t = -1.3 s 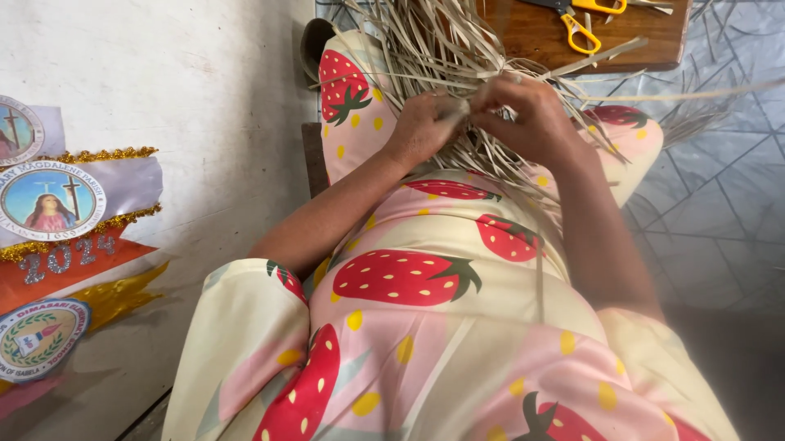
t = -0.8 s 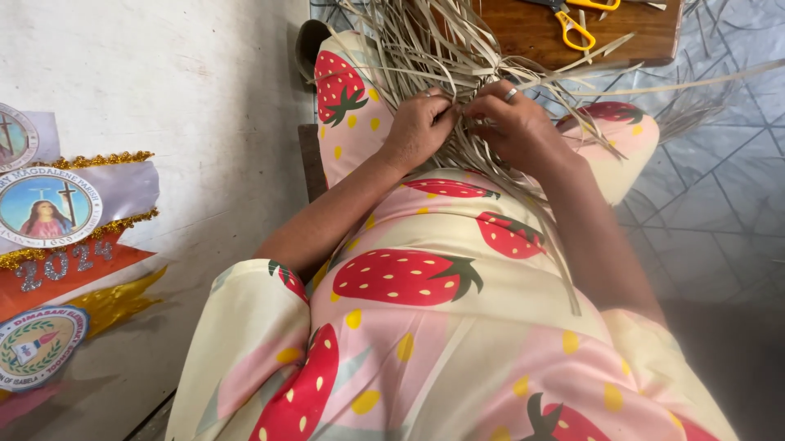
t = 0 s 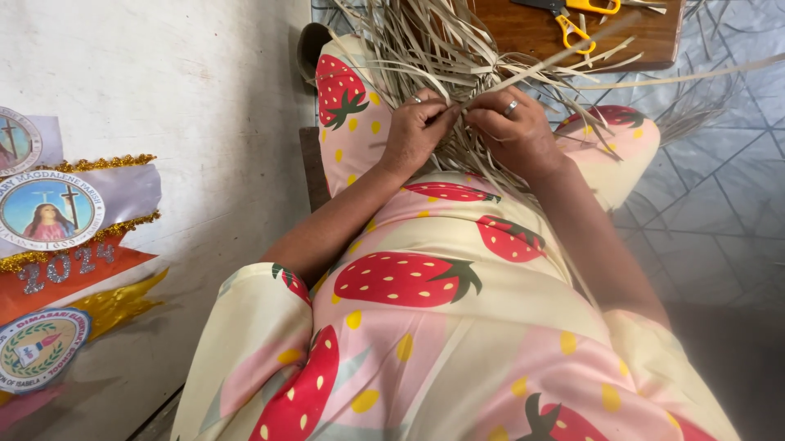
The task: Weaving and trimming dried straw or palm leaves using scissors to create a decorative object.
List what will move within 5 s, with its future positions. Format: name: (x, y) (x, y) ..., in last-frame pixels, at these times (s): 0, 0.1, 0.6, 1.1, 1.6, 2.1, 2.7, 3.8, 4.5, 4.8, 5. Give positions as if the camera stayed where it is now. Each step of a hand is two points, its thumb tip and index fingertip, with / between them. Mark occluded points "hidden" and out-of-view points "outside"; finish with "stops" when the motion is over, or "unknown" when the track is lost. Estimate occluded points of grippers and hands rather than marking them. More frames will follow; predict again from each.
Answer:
left hand: (458, 102)/(454, 122) (458, 103)/(454, 121) (459, 117)/(451, 122) (460, 109)/(440, 129) (460, 114)/(434, 135) (460, 122)/(449, 125) (460, 121)/(450, 129) (453, 126)/(444, 135) (430, 135)/(430, 141) (413, 121)/(431, 120) (417, 124)/(437, 120)
right hand: (468, 116)/(467, 118) (467, 116)/(465, 122) (467, 97)/(473, 93) (473, 107)/(477, 110) (447, 171)/(446, 164) (492, 146)/(487, 145) (466, 108)/(463, 108) (419, 149)/(416, 136) (374, 214)/(371, 204) (459, 112)/(452, 102) (453, 114)/(451, 108)

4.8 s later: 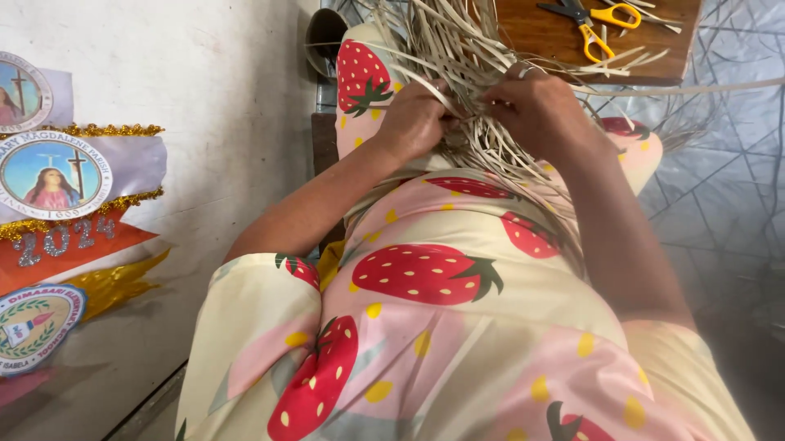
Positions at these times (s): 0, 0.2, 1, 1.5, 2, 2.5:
left hand: (434, 115)/(452, 115) (439, 118)/(459, 116) (462, 112)/(459, 115) (474, 133)/(475, 132) (481, 124)/(484, 130) (481, 125)/(484, 131)
right hand: (489, 109)/(482, 98) (481, 110)/(478, 105) (490, 107)/(488, 99) (477, 117)/(469, 108) (484, 144)/(483, 136) (496, 152)/(499, 137)

